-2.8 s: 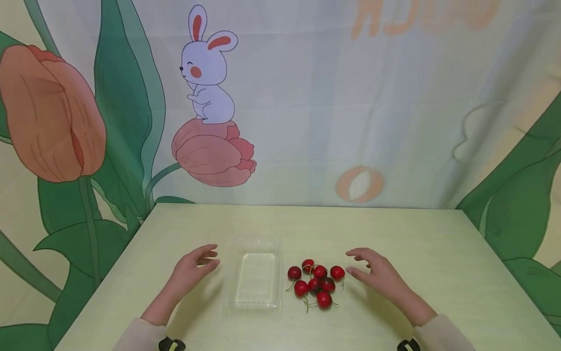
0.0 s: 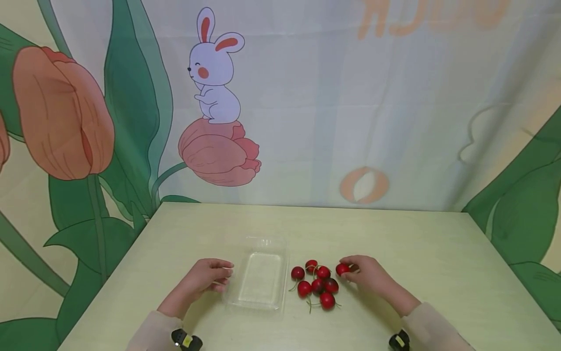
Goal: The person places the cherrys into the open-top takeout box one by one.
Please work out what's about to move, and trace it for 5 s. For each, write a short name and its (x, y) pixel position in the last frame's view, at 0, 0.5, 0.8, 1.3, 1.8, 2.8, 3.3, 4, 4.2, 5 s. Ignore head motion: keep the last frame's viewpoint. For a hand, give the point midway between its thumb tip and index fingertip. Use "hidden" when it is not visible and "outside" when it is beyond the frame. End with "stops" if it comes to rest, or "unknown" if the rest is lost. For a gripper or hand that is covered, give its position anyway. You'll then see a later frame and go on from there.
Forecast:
red cherry: (343, 270) (342, 262) (338, 254) (326, 247) (310, 243) (278, 244) (267, 249) (261, 259) (260, 261) (254, 266)
right hand: (336, 262) (336, 255) (333, 248) (321, 242) (307, 239) (278, 239) (267, 243) (262, 253) (260, 254) (256, 260)

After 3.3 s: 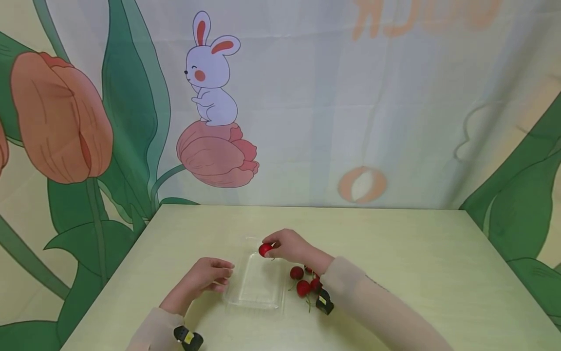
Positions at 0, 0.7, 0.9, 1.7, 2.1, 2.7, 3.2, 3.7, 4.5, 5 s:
red cherry: (266, 250) (260, 260) (258, 261) (253, 267) (251, 270) stops
right hand: (265, 243) (260, 253) (259, 255) (255, 260) (254, 264) (253, 263) (252, 264) (255, 254) (275, 243) (289, 248)

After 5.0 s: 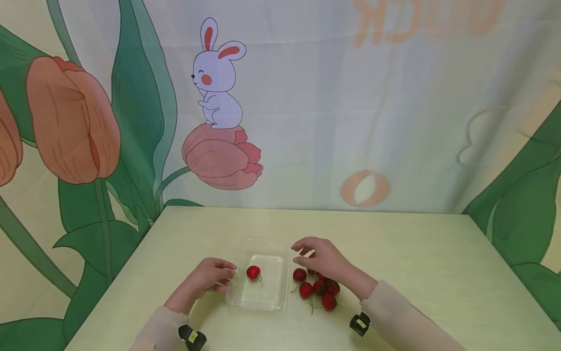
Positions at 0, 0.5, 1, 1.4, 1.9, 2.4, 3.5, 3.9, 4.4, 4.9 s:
red cherry: (333, 288) (333, 288) (333, 288) (333, 288) (333, 288) (334, 286) (334, 286) (333, 281) (324, 272) (312, 262)
right hand: (292, 249) (307, 257) (319, 265) (324, 274) (327, 278) (327, 279) (328, 279) (326, 273) (318, 265) (309, 257)

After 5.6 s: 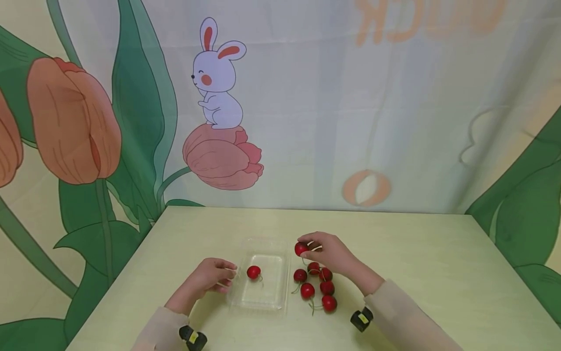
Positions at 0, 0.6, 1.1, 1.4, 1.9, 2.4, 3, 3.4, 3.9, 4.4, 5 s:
red cherry: (301, 249) (288, 242) (273, 243) (268, 246) (265, 254) (264, 258) (264, 260) (261, 260) stops
right hand: (299, 243) (286, 236) (273, 238) (268, 241) (265, 249) (265, 252) (264, 253) stops

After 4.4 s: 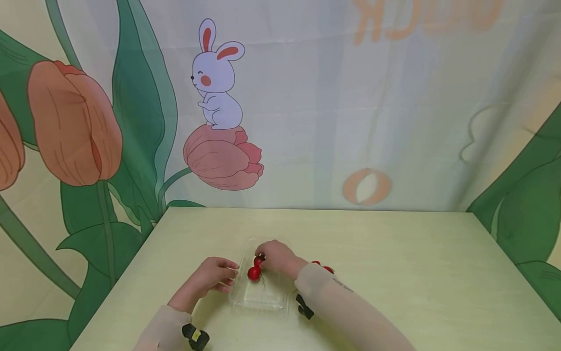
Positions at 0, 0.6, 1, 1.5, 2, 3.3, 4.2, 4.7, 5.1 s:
right hand: (261, 255) (262, 254) (263, 253) (263, 246) (266, 241) (301, 257) (317, 281) (323, 292) (324, 295)

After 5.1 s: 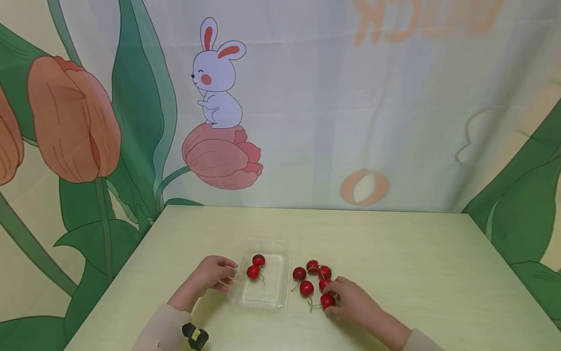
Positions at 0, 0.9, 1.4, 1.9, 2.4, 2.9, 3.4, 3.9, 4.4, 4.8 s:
red cherry: (328, 301) (333, 301) (341, 295) (337, 289) (324, 283) (312, 275) (296, 273) (280, 275) (270, 276) (264, 279)
right hand: (322, 295) (327, 294) (334, 290) (329, 285) (318, 279) (308, 270) (294, 269) (280, 270) (269, 270) (264, 272)

